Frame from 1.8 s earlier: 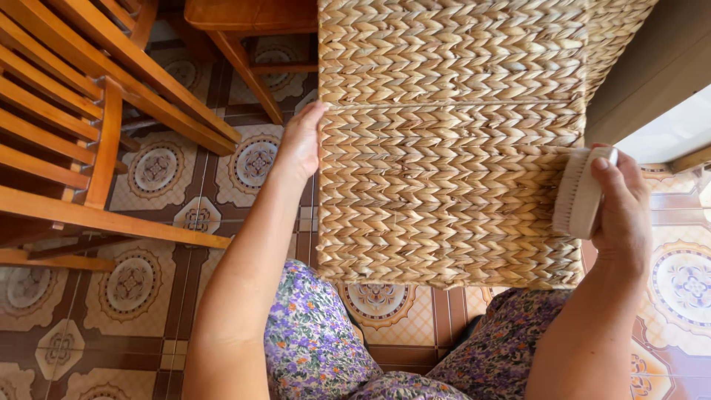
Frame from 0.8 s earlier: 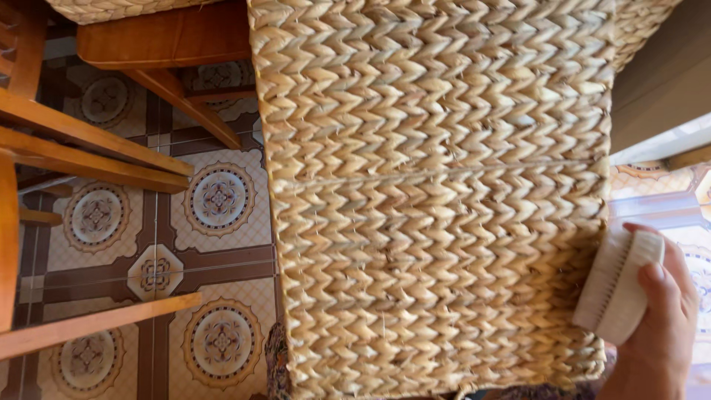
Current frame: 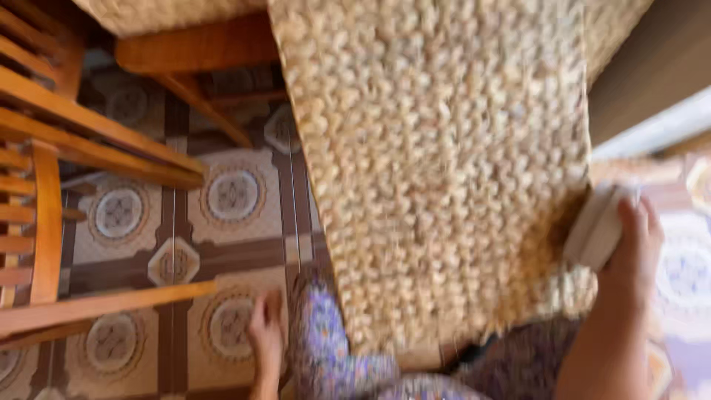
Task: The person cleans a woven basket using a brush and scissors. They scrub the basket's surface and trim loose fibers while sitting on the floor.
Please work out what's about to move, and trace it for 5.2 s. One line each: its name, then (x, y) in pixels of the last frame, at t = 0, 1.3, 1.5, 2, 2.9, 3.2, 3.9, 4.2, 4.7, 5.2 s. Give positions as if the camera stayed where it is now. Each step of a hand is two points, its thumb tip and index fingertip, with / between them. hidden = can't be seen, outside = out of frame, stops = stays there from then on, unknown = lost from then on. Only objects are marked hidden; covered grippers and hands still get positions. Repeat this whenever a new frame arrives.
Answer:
flat woven basket panel: (444, 150) (427, 170) (428, 168) (426, 166) (442, 166) (439, 166) (447, 195) (449, 200) (444, 196) (444, 187)
white oval scrub brush: (600, 228) (434, 227) (429, 217) (508, 183) (370, 254) (549, 229) (597, 256) (371, 294) (569, 274) (571, 284)
left hand: (270, 290)/(274, 279) (308, 246)/(322, 234) (310, 244)/(324, 234) (314, 242)/(326, 232) (318, 233)/(329, 221) (320, 235)/(333, 227) (317, 231)/(328, 212) stops
right hand: (619, 204)/(611, 189) (420, 238)/(464, 203) (400, 237)/(436, 198) (476, 180)/(502, 158) (379, 272)/(392, 236) (526, 233)/(565, 212) (593, 258)/(623, 239) (376, 309)/(388, 280) (539, 281)/(581, 259) (545, 286)/(582, 267)

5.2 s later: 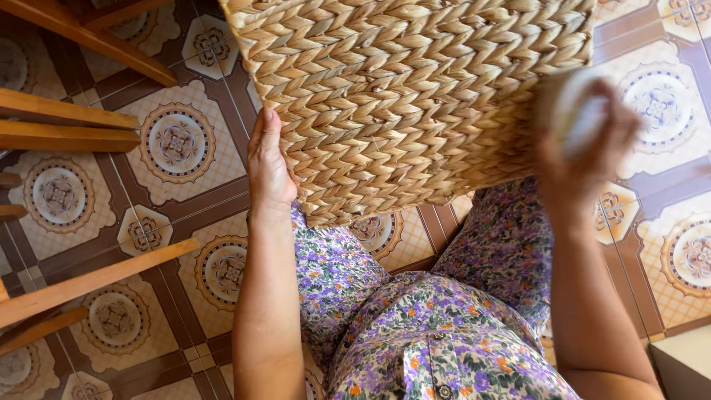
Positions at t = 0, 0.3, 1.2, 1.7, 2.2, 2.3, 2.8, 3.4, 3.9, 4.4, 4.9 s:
flat woven basket panel: (413, 24) (412, 15) outside outside outside outside outside outside outside (410, 39) (421, 41)
white oval scrub brush: (575, 113) (418, 128) (559, 177) hidden hidden hidden hidden hidden hidden hidden hidden
black-handled metal scissors: hidden hidden hidden (513, 185) (531, 166) (561, 172) (588, 138) (570, 125) (575, 124) (495, 191) (459, 202)
left hand: (266, 112)/(281, 94) (267, 111)/(281, 90) (264, 114)/(272, 93) (259, 111)/(256, 88) (261, 108)/(257, 93) (264, 107)/(253, 89) (265, 104)/(235, 79) (267, 104)/(249, 83) (266, 105)/(248, 83) (273, 110)/(240, 90) (288, 127)/(286, 106)
right hand: (544, 127)/(590, 85) (417, 143)/(442, 99) (542, 180)/(567, 177) (516, 203)/(530, 201) (532, 175)/(540, 168) (565, 163)/(571, 153) (587, 177)/(608, 130) (570, 165)/(588, 114) (574, 159)/(590, 116) (515, 224)/(503, 185) (483, 236)/(462, 192)

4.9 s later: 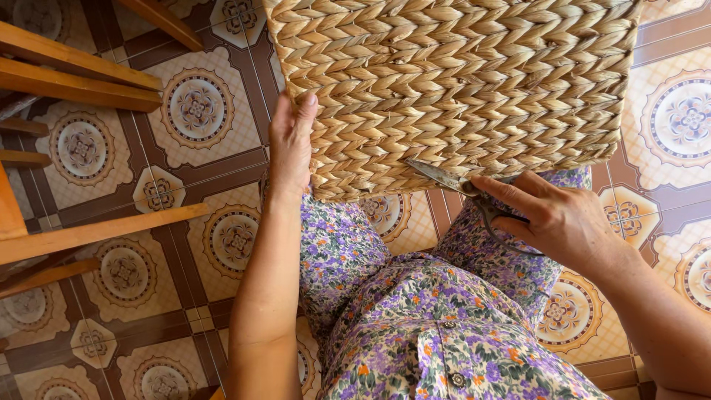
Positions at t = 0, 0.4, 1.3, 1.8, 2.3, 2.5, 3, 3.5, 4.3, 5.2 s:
flat woven basket panel: (450, 17) (449, 15) (451, 14) (449, 10) (450, 5) (450, 3) outside outside outside outside
black-handled metal scissors: (470, 188) (464, 189) (474, 191) (462, 188) (464, 190) (462, 188) (518, 188) (641, 105) (659, 89) (446, 98)
left hand: (306, 95)/(306, 75) (298, 90)/(315, 82) (299, 91)/(316, 81) (299, 89)/(315, 76) (395, 157)/(394, 147) (407, 156)/(401, 152) (407, 154)/(402, 150) (410, 154)/(403, 152) (381, 119)/(380, 104) (391, 35)/(383, 37)
right hand: (490, 226)/(473, 177) (481, 229)/(465, 174) (496, 232)/(481, 181) (475, 231)/(467, 176) (481, 233)/(469, 178) (482, 235)/(470, 178) (530, 215)/(527, 165) (605, 119)/(647, 97) (620, 117)/(668, 90) (456, 145)/(451, 92)

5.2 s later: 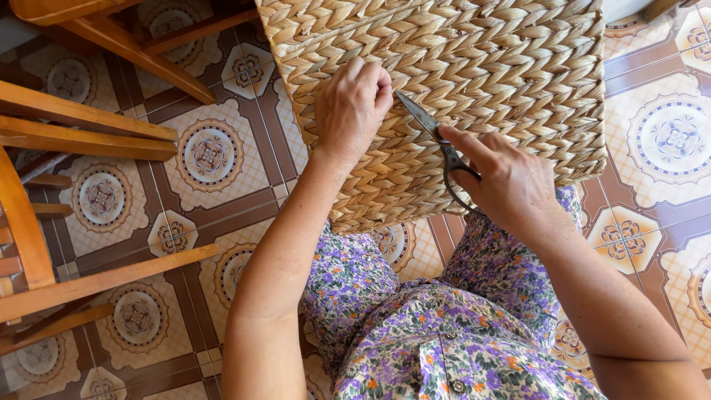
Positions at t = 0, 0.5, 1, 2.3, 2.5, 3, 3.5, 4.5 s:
flat woven basket panel: (428, 28) (426, 21) (430, 14) (428, 18) (426, 31) (436, 66) (434, 11) (422, 51)
black-handled metal scissors: (440, 134) (433, 130) (451, 146) (627, 171) hidden hidden hidden hidden
left hand: (387, 84)/(380, 86) (385, 81)/(378, 83) (375, 110)/(393, 85) (398, 105)/(403, 88) (303, 111)/(279, 89) (295, 131)/(311, 117) (295, 131)/(322, 117) (310, 127)/(336, 105)
right hand: (453, 175)/(444, 129) (441, 170)/(434, 126) (461, 180)/(456, 134) (611, 168)/(631, 153) (543, 191)/(551, 180) (490, 200)/(496, 193) (471, 183)/(478, 180) (634, 152)/(660, 132)

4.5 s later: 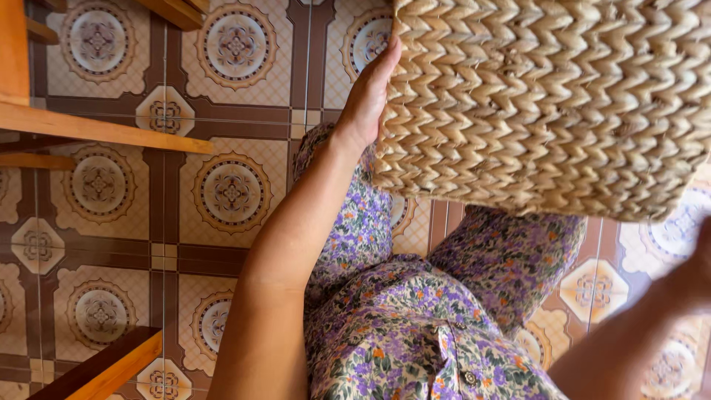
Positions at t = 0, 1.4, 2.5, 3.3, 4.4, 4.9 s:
flat woven basket panel: (555, 17) outside outside outside outside outside
white oval scrub brush: hidden (535, 157) outside (451, 71) outside outside
left hand: (392, 49)/(422, 40) (439, 63)/(448, 50) (435, 54)/(448, 42) (421, 44)/(449, 41) (432, 42)/(457, 32) (435, 45)/(447, 29)
right hand: (676, 218)/(708, 209) (519, 192)/(557, 159) outside (453, 101)/(486, 46) outside outside

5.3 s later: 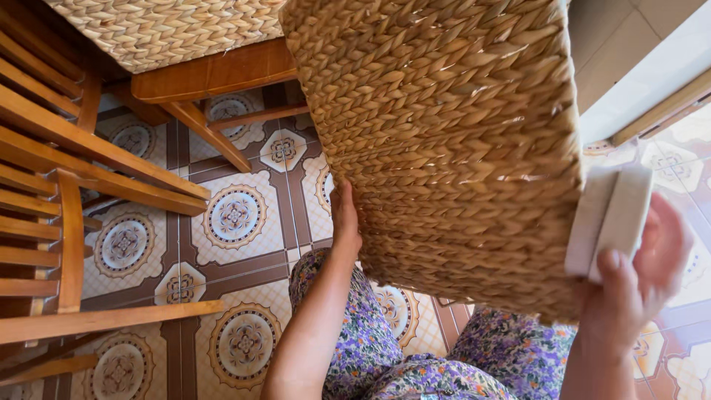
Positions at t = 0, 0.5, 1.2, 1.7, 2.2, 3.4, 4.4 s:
flat woven basket panel: (439, 139) (384, 190) (319, 221) (367, 135) (422, 147) (450, 147) (453, 147)
white oval scrub brush: (609, 222) (455, 272) (430, 274) (440, 250) (381, 198) (563, 240) (374, 279)
left hand: (345, 183)/(343, 182) (369, 161)/(390, 157) (360, 234)/(383, 230) (354, 178)/(375, 170) (344, 148)/(369, 139) (345, 188)/(357, 177) (337, 188)/(356, 176)
right hand: (607, 255)/(647, 213) (482, 306)/(462, 251) (438, 290)/(442, 244) (432, 280)/(471, 237) (376, 222)/(405, 183) (537, 244)/(568, 228) (378, 303)/(381, 266)

